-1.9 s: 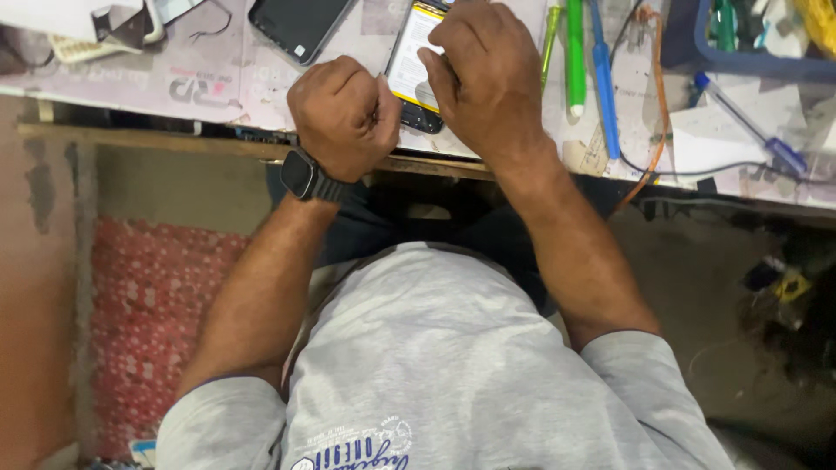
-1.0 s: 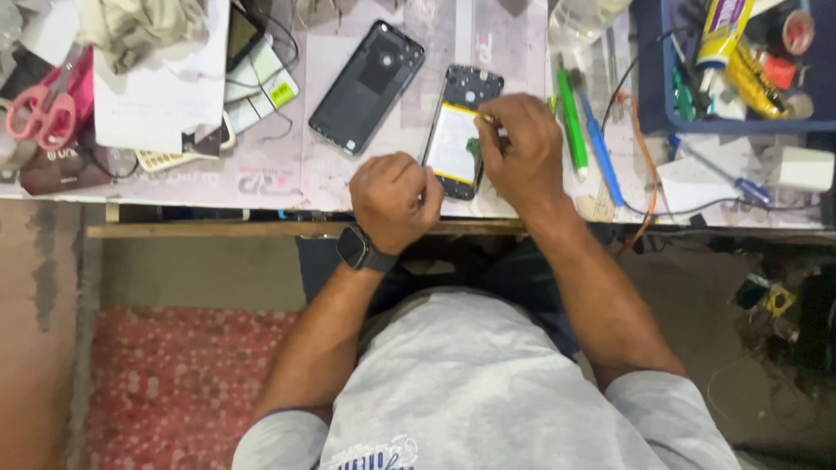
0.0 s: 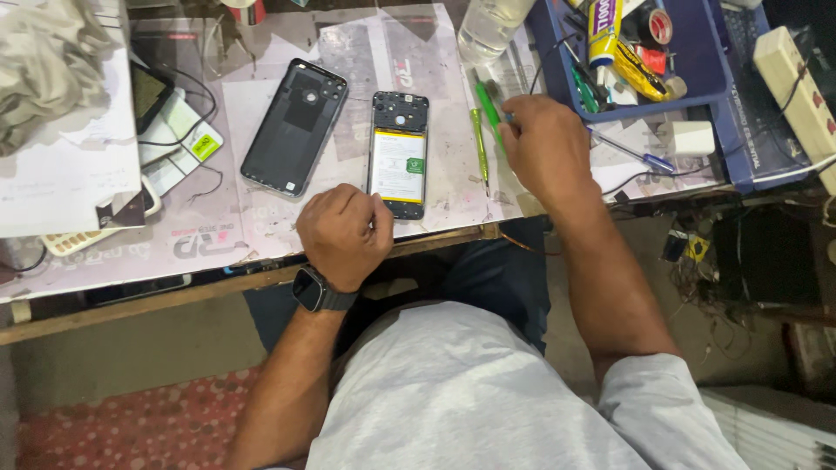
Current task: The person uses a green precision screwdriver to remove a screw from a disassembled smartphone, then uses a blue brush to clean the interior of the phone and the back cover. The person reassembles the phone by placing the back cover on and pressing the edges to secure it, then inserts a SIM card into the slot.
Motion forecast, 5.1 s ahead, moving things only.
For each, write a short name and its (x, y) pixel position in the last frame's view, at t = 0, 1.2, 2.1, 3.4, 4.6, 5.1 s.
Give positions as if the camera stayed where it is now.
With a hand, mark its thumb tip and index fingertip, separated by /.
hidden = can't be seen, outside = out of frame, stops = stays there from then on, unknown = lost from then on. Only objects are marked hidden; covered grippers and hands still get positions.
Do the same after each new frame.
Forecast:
blue cleaning brush: (509, 120) (531, 96) (522, 92) (438, 107) (451, 108) (481, 113)
left hand: (377, 196)/(368, 212) (373, 190)/(366, 212) (370, 190)/(366, 205) (425, 207)/(381, 172) (425, 202)/(385, 178) (425, 204)/(383, 182)
right hand: (506, 124)/(508, 109) (520, 100)/(528, 92) (514, 103)/(518, 81) (446, 114)/(423, 96) (455, 118)/(433, 97) (481, 133)/(457, 113)

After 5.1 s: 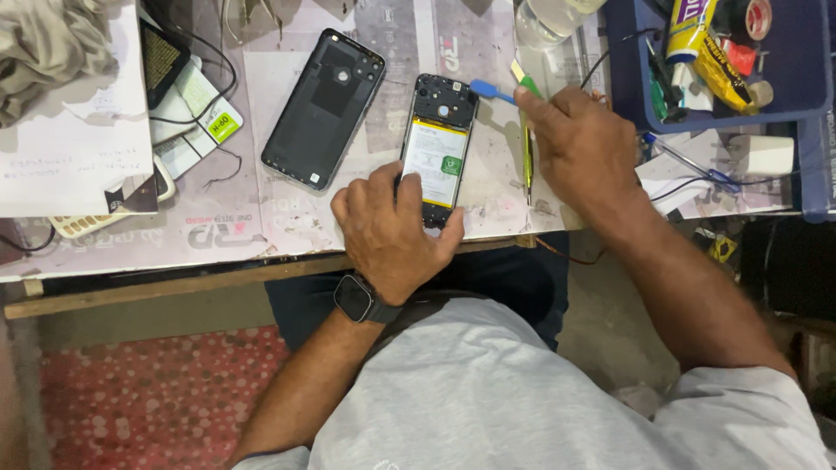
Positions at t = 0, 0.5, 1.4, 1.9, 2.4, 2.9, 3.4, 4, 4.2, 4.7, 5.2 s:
blue cleaning brush: (529, 106) (518, 116) (498, 118) (500, 114) (467, 110) (450, 152) (463, 192) (531, 161) (526, 117) (521, 132) (516, 108)
left hand: (458, 209)/(416, 182) (458, 210)/(413, 168) (459, 208)/(415, 178) (458, 210)/(416, 177) (452, 216)/(391, 171) (439, 216)/(363, 169) (437, 219)/(352, 173) (437, 219)/(359, 171) (436, 218)/(361, 170) (447, 196)/(383, 145) (439, 183)/(392, 149)
right hand: (529, 131)/(504, 107) (528, 128)/(512, 101) (496, 130)/(494, 88) (524, 128)/(510, 93) (490, 116)/(463, 93) (469, 149)/(450, 128) (490, 200)/(463, 183) (533, 172)/(520, 150) (532, 137)/(524, 112) (540, 134)/(526, 110) (522, 119)/(518, 96)

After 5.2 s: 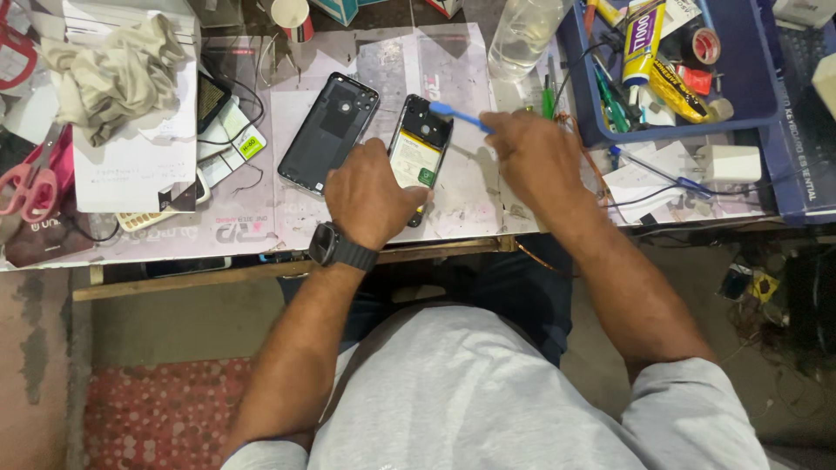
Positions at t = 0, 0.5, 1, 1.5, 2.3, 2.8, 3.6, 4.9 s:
opened smartphone with exposed battery: (419, 157) (429, 184) (417, 211) (407, 213) (410, 213) stops
blue cleaning brush: (489, 128) (498, 129) (517, 136) (448, 157) (462, 176) (463, 164) (472, 162) (464, 159)
left hand: (426, 194)/(385, 166) (420, 188)/(424, 177) (406, 233)/(444, 174) (402, 219)/(429, 177) (405, 234)/(434, 181) (415, 234)/(441, 176) (413, 233)/(440, 179) (408, 238)/(440, 185)
right hand: (494, 137)/(489, 118) (498, 145)/(497, 118) (524, 161)/(517, 125) (478, 169)/(448, 147) (494, 184)/(460, 163) (490, 178)/(455, 161) (496, 178)/(460, 158) (493, 166)/(462, 149)

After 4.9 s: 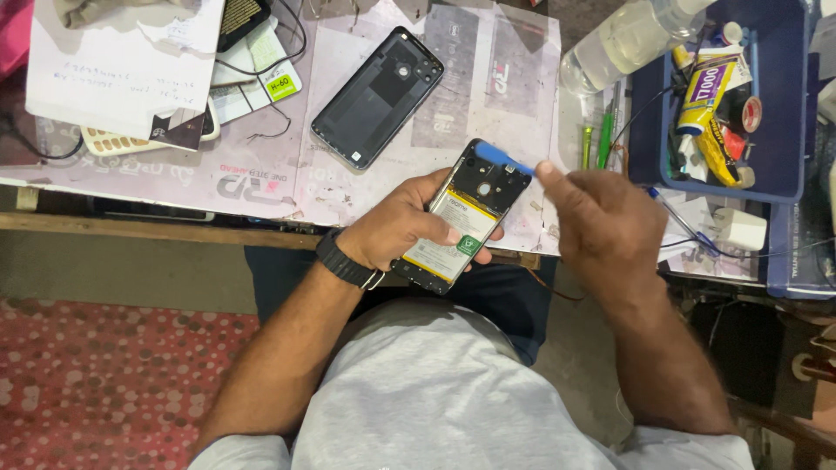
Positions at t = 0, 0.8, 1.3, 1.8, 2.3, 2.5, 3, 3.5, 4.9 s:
blue cleaning brush: (538, 174) (534, 182) (515, 186) (492, 283) (443, 266) (460, 259) (470, 273) (543, 186) (536, 181)
left hand: (451, 241)/(494, 191) (451, 239)/(492, 187) (450, 238)/(489, 184) (446, 245)/(482, 192) (436, 246)/(476, 192) (437, 247)/(476, 196) (443, 254)/(483, 202) (445, 254)/(491, 205) (449, 243)/(491, 189)
right hand: (563, 188)/(546, 165) (555, 204)/(530, 177) (545, 198)/(523, 176) (511, 286)/(498, 261) (465, 280)/(453, 252) (478, 279)/(474, 251) (497, 268)/(493, 241) (567, 194)/(559, 174) (550, 193)/(534, 172)

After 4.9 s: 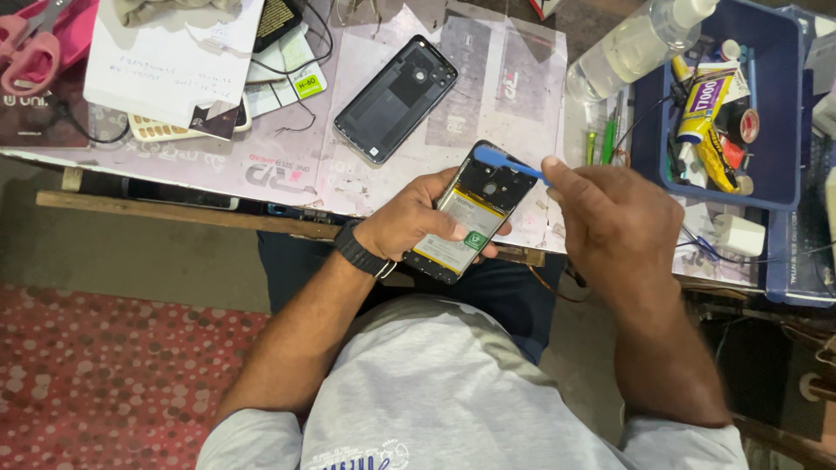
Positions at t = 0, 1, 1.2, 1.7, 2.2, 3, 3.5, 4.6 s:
opened smartphone with exposed battery: (470, 213) (470, 209) (468, 209) (467, 208) (464, 209) (465, 190) (474, 181) (484, 169)
black phone back cover: (396, 99) (396, 99) (396, 99) (396, 99) (396, 99) (396, 99) (396, 99) (410, 90)
blue cleaning brush: (542, 176) (536, 204) (566, 192) (574, 194) (594, 189) (551, 204) (573, 208) (590, 165)
left hand: (459, 235)/(500, 187) (458, 231)/(496, 183) (456, 232)/(493, 183) (456, 229)/(488, 178) (453, 229)/(483, 177) (428, 157)/(487, 165) (480, 174)/(484, 164) (417, 121)/(390, 66)
right hand: (555, 189)/(540, 168) (561, 208)/(548, 189) (571, 203)/(568, 178) (579, 210)/(579, 181) (593, 207)/(595, 181) (551, 223)/(543, 210) (567, 223)/(573, 207) (575, 178)/(597, 154)

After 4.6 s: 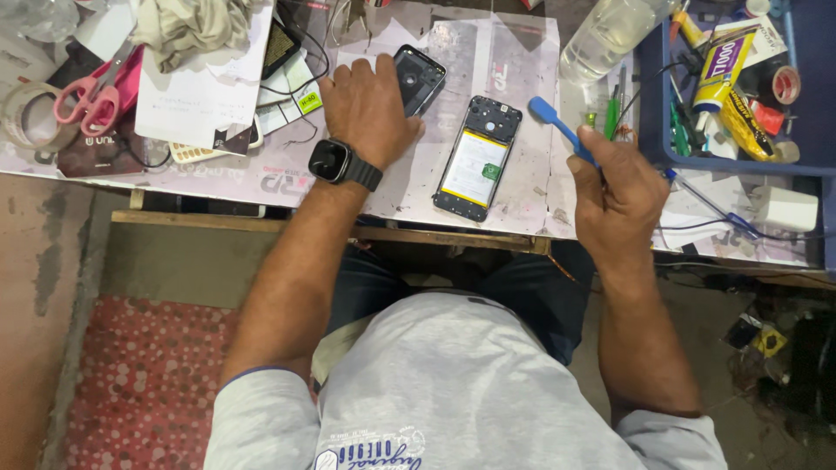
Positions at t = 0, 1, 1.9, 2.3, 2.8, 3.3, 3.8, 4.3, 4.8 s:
black phone back cover: (402, 94) (416, 158) (393, 175) (393, 172) (392, 173) (385, 175) (389, 178) (389, 178) (396, 187)
blue cleaning brush: (579, 144) (449, 117) (483, 127) (490, 146) (484, 151) (485, 150) (487, 154) (475, 169) (474, 149)
left hand: (417, 123)/(385, 74) (398, 167)/(432, 80) (397, 148)/(439, 113) (393, 138)/(433, 103) (389, 138)/(429, 104) (384, 143)/(426, 109) (385, 140)/(430, 115) (381, 139)/(430, 115) (382, 133)/(440, 132)
right hand: (568, 159)/(582, 132) (480, 133)/(455, 103) (508, 136)/(468, 120) (521, 156)/(485, 134) (513, 160)/(479, 138) (515, 159)/(480, 138) (516, 165)/(484, 144) (510, 171)/(477, 152) (506, 154)/(470, 139)

